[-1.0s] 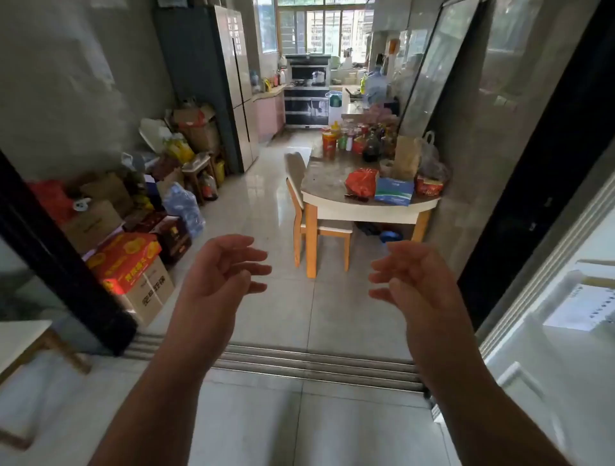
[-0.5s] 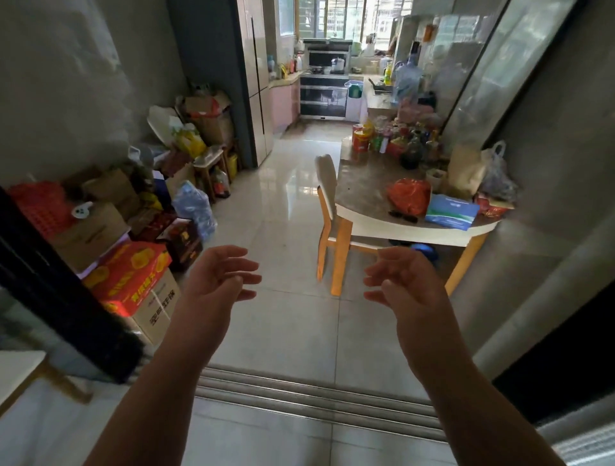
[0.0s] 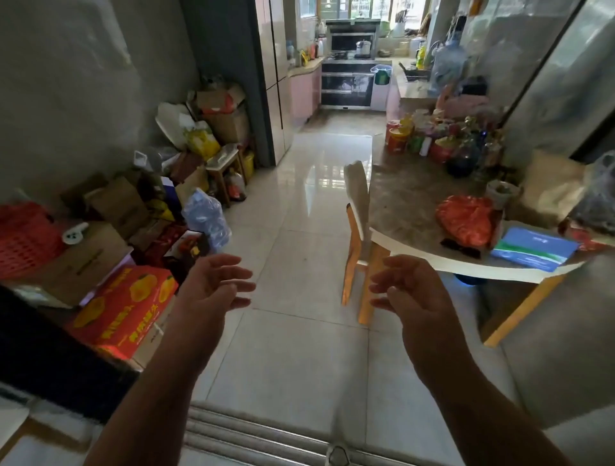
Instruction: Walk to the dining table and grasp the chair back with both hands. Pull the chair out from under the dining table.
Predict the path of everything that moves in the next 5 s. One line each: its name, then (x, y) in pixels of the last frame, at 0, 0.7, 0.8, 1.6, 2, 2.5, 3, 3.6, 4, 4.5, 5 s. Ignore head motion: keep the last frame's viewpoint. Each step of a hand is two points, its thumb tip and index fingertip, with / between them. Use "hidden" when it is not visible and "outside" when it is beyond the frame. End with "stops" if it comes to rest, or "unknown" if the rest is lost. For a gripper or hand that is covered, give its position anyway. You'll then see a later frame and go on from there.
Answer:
cream chair with wooden legs: (357, 226) (357, 226) (357, 226) (357, 226) (357, 226) (357, 226) (356, 242) (351, 246) (342, 238) (318, 225) (299, 238)
left hand: (231, 291)/(241, 263) (232, 163)/(237, 150) (229, 152)/(234, 141) (316, 107)/(322, 104) (348, 119)/(354, 118) (360, 150)/(358, 152) (365, 173)/(361, 178) (364, 178)/(361, 182) (346, 168)/(346, 174) (308, 157)/(307, 160) (282, 164)/(282, 170)
right hand: (389, 291)/(382, 267) (303, 165)/(298, 153) (297, 155)/(293, 144) (344, 127)/(345, 121) (358, 142)/(362, 138) (348, 170)/(354, 170) (357, 202)/(352, 207) (358, 205)/(356, 217) (340, 200)/(340, 210) (301, 183)/(301, 190) (274, 199)/(275, 211)

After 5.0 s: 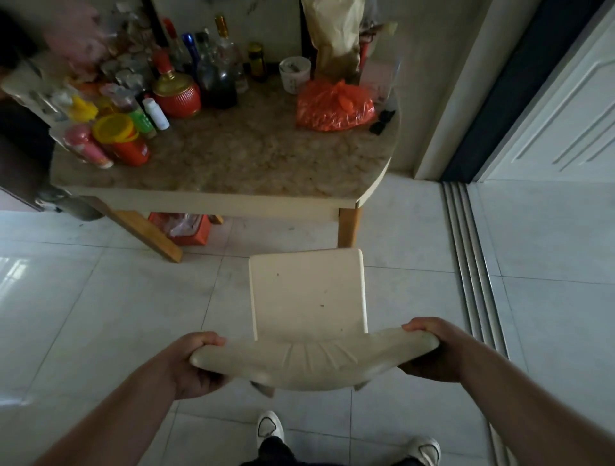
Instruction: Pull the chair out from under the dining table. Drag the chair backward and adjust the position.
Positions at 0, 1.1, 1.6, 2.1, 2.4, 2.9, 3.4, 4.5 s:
cream chair with wooden legs: (310, 331) (560, 224) (565, 155) outside outside outside outside outside
left hand: (228, 349)/(232, 353) (498, 223)/(483, 240) (537, 171)/(528, 181) outside outside outside outside outside
right hand: (399, 336)/(397, 338) outside outside outside outside outside outside outside

